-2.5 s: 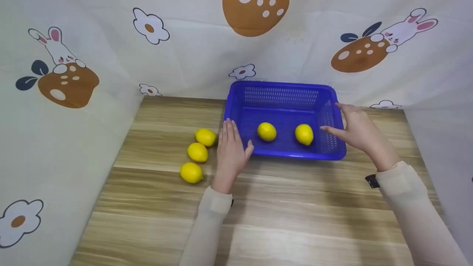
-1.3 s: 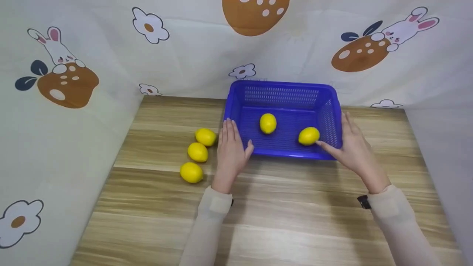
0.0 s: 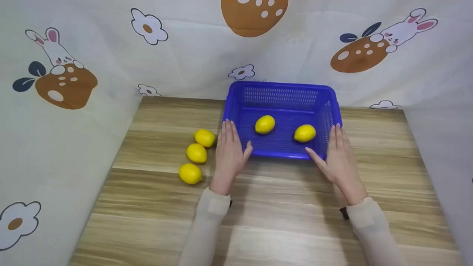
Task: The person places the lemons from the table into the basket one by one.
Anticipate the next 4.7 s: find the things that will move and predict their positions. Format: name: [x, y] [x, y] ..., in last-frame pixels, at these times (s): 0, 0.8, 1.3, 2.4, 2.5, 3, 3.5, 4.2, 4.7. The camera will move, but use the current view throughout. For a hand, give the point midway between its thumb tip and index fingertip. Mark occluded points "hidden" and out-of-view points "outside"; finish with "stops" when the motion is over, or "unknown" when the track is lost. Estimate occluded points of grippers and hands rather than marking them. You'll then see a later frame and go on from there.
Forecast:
left hand: [238, 134] [240, 134] [240, 138] [224, 157] [221, 158] [206, 163] [196, 167] [193, 172] [194, 174]

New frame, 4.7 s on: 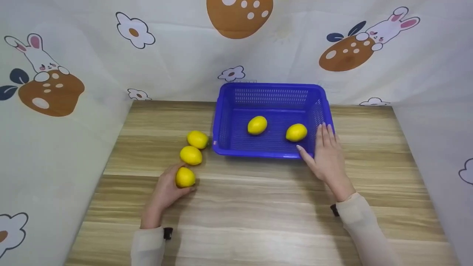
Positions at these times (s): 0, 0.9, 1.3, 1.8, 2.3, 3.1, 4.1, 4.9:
yellow lemon: [185, 177] [185, 178] [188, 177] [193, 171] [199, 166] [206, 159] [218, 145] [228, 133]
left hand: [187, 178] [188, 180] [189, 178] [192, 173] [200, 167] [205, 161] [219, 147] [230, 136]

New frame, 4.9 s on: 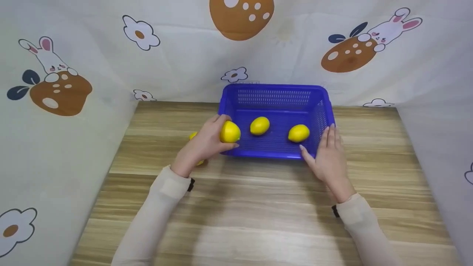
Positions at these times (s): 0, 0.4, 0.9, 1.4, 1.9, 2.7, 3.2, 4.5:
yellow lemon: [230, 132] [233, 126] [238, 121] [242, 116] [244, 115] [255, 146] stops
left hand: [232, 136] [235, 131] [240, 127] [243, 121] [245, 119] [246, 119] [243, 123] [234, 135]

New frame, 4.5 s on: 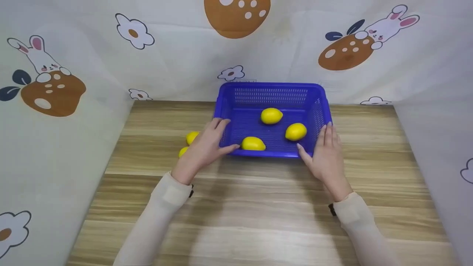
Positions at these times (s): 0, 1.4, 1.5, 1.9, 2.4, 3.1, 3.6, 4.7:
yellow lemon: [188, 154] [188, 154] [188, 154] [188, 154] [192, 155] [196, 159] stops
left hand: [231, 135] [203, 150] [201, 151] [195, 154] [192, 157] [198, 161] stops

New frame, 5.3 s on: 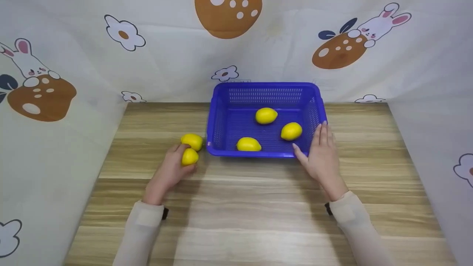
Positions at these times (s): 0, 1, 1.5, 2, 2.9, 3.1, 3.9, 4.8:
yellow lemon: [189, 157] [192, 149] [194, 146] [197, 140] [206, 129] [207, 127] [215, 117] [224, 108]
left hand: [189, 158] [193, 151] [196, 148] [199, 143] [208, 132] [209, 130] [217, 121] [227, 112]

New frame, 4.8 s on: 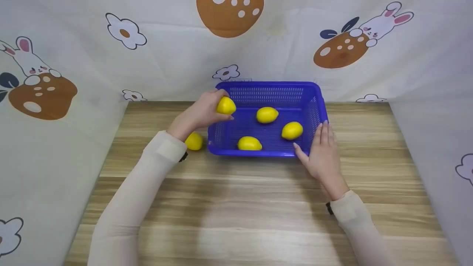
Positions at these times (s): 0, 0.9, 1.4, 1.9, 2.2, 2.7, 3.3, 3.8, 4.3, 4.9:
yellow lemon: [225, 106] [236, 104] [237, 106] [269, 137] stops
left hand: [228, 111] [237, 109] [239, 108] [236, 109] [234, 110] [231, 114] [222, 116] [215, 117] [208, 122] [201, 127]

